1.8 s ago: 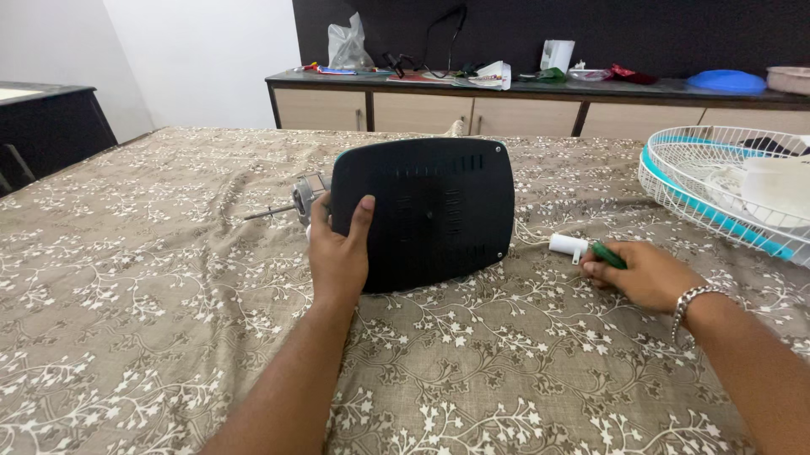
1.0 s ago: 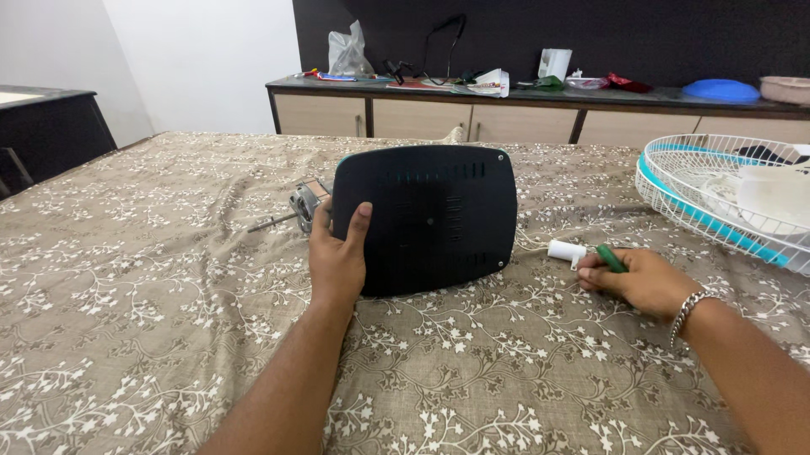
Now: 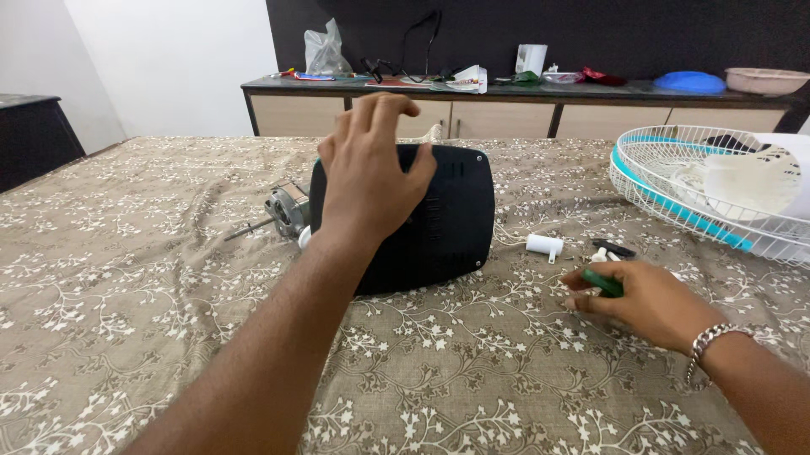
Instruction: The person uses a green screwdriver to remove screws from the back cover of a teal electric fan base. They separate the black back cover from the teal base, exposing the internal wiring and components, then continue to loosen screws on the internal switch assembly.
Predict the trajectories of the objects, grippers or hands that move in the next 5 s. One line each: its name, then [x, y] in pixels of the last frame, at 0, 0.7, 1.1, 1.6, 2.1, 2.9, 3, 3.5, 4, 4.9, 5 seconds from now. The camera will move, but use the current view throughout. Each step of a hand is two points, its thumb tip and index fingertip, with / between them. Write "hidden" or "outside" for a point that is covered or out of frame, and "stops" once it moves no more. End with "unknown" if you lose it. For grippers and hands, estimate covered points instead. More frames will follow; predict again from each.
green screwdriver: [601, 282] [535, 154] [532, 165] [528, 175] [524, 170] [519, 160] [511, 163] [506, 161] [509, 164] stops
left hand: [425, 153]/[409, 112] [476, 170]/[469, 146] [477, 168]/[463, 148] [479, 172]/[463, 150] [476, 169]/[469, 148] [477, 167]/[469, 158] [479, 168]/[468, 157] [475, 169]/[468, 161] [477, 167]/[466, 136] [483, 170]/[461, 157] [484, 172]/[462, 158]
right hand: [565, 305]/[568, 293] [512, 151]/[525, 153] [511, 162]/[526, 158] [504, 166]/[524, 171] [497, 165]/[528, 161] [497, 161]/[516, 133] [493, 165]/[504, 143] [498, 171]/[502, 135] [500, 176]/[510, 132] [509, 167]/[514, 129] [510, 166]/[516, 127]

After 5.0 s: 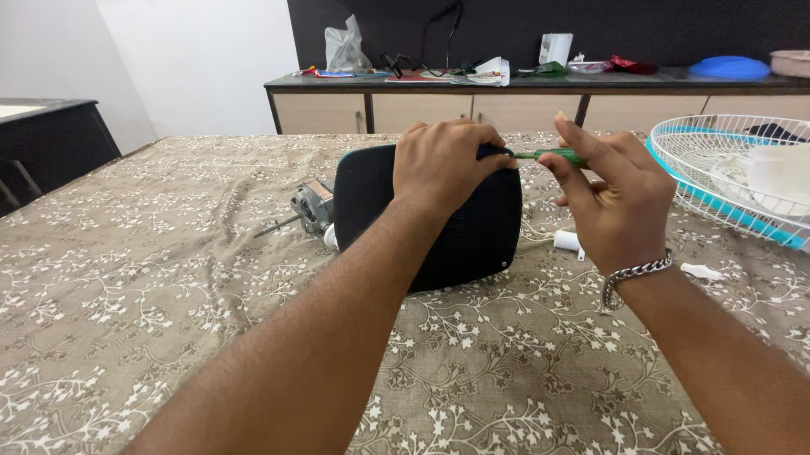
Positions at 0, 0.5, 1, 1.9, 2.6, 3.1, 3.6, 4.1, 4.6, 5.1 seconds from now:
green screwdriver: [551, 155] [551, 159] [540, 159] [543, 163] [554, 154] [538, 153] [545, 150] [538, 159] [530, 158] [545, 156]
right hand: [547, 161]/[555, 120] [556, 172]/[559, 137] [549, 172]/[543, 133] [547, 173]/[544, 145] [563, 162]/[568, 128] [545, 154]/[545, 122] [540, 152]/[544, 113] [534, 166]/[534, 137] [536, 161]/[532, 137] [551, 157]/[551, 128]

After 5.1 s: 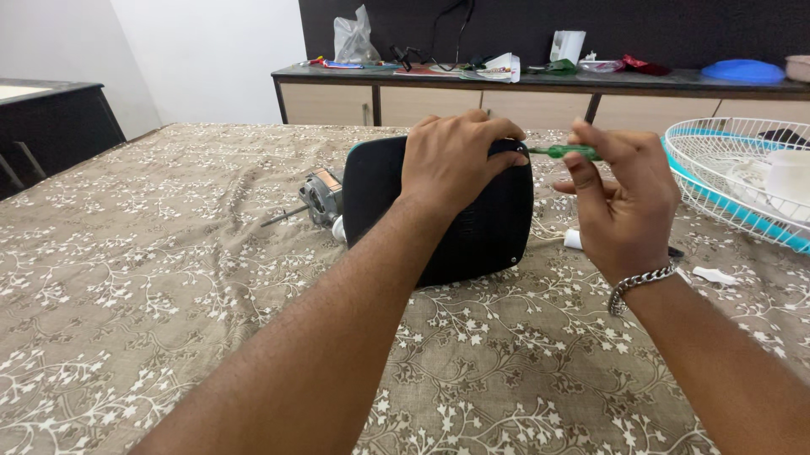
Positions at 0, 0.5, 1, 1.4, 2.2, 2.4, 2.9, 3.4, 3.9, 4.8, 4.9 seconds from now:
green screwdriver: [562, 152] [564, 150] [564, 153] [562, 153] [561, 155] [562, 152] [560, 152] [553, 154] [596, 174] [561, 198] [561, 198]
left hand: [527, 164]/[512, 138] [524, 165]/[511, 144] [526, 164]/[512, 143] [524, 164]/[510, 144] [524, 163]/[510, 143] [526, 164]/[511, 143] [525, 163]/[512, 143] [523, 162]/[510, 142] [516, 156]/[520, 153] [523, 163]/[524, 160] [524, 165]/[519, 154]
right hand: [568, 153]/[569, 123] [572, 158]/[575, 132] [580, 160]/[575, 139] [578, 161]/[576, 137] [563, 159]/[572, 145] [584, 162]/[580, 139] [571, 159]/[574, 138] [564, 164]/[563, 142] [621, 139]/[612, 140] [538, 190]/[537, 202] [536, 190]/[537, 202]

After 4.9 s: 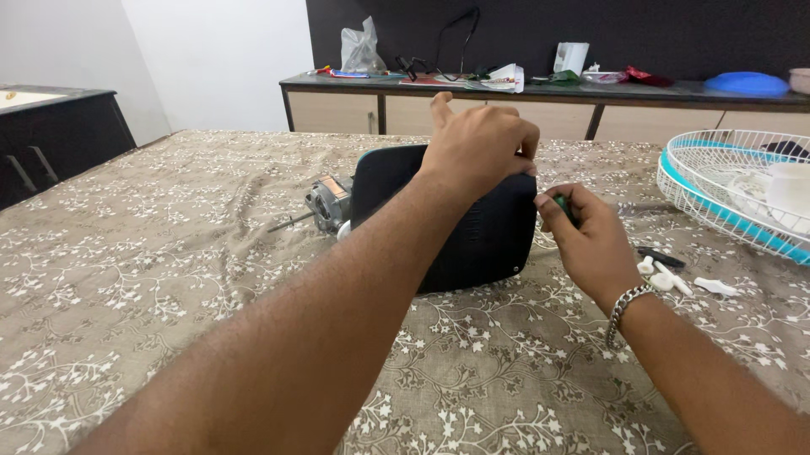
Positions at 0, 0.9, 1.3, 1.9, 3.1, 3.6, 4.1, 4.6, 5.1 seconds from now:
fan base with black back cover: [453, 224] [456, 223] [457, 223] [434, 214] [440, 221] [474, 210] [414, 155] [440, 167] [440, 164]
green screwdriver: [564, 206] [556, 219] [556, 216] [592, 229] [623, 268] [594, 208] [522, 218] [514, 236] [509, 245]
left hand: [528, 174]/[524, 163] [533, 177]/[525, 162] [551, 167]/[532, 153] [561, 213]/[559, 175] [401, 227]/[356, 224] [421, 218]/[406, 221] [408, 207]/[418, 210] [441, 226]/[437, 220] [438, 221]/[432, 216]
right hand: [540, 198]/[541, 209] [529, 215]/[534, 221] [533, 214]/[525, 224] [569, 203]/[563, 222] [600, 286]/[629, 298] [612, 185]/[601, 217] [521, 216]/[510, 212] [498, 243]/[500, 229] [492, 251]/[494, 241]

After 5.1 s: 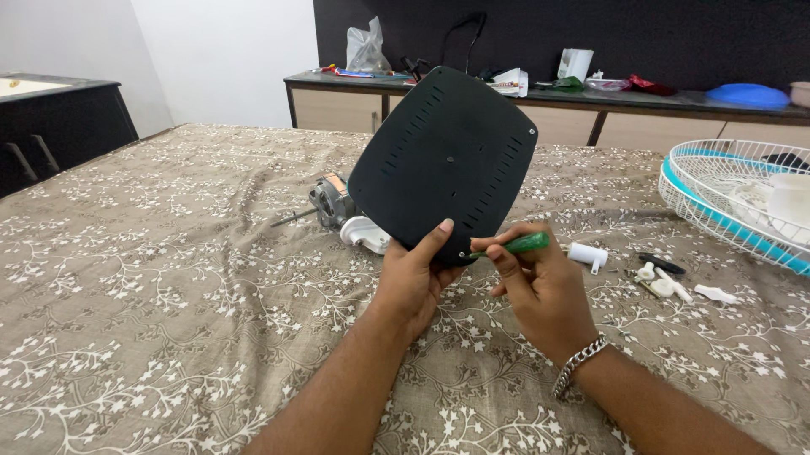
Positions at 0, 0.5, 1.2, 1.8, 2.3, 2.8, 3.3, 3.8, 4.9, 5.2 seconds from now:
green screwdriver: [513, 246] [517, 245] [519, 244] [495, 247] [497, 249] [486, 255] [489, 257] [494, 244] [489, 252] [492, 256]
right hand: [495, 252]/[498, 243] [501, 249]/[503, 243] [503, 248]/[507, 244] [481, 263]/[499, 204] [483, 263]/[486, 229] [476, 273]/[479, 231] [485, 270]/[486, 241] [503, 253]/[500, 217] [491, 259]/[485, 227] [494, 263]/[493, 240]

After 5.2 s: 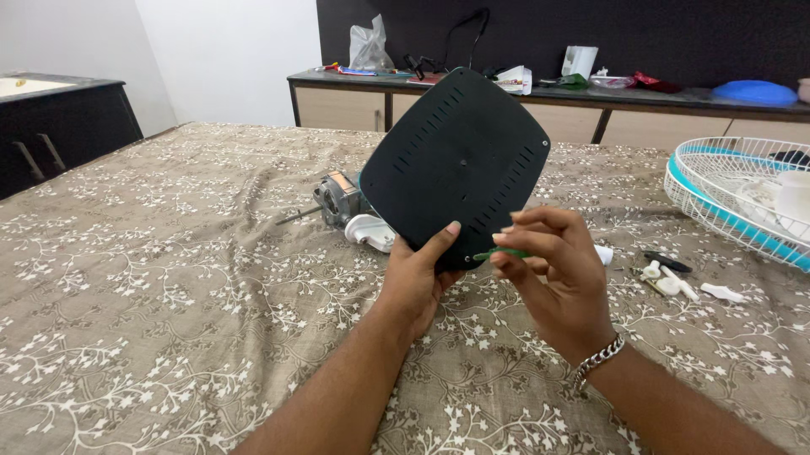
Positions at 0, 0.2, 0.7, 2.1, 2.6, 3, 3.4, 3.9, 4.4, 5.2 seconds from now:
fan base with black back cover: [456, 168] [456, 169] [457, 167] [448, 161] [449, 162] [450, 160] [446, 154] [450, 155] stops
green screwdriver: [500, 253] [498, 246] [506, 241] [503, 244] [494, 249] [504, 238] [506, 231] [491, 214] [490, 224] [500, 230]
small silver screw: [467, 258] [467, 260] [468, 258] [465, 250] [466, 252] [468, 248] stops
right hand: [503, 260]/[502, 237] [509, 249]/[504, 212] [520, 246]/[514, 213] [496, 259]/[506, 229] [498, 258]/[496, 232] [506, 255]/[514, 223] [520, 247]/[521, 217] [493, 216]/[490, 188] [495, 230]/[497, 202] [501, 239]/[501, 208]

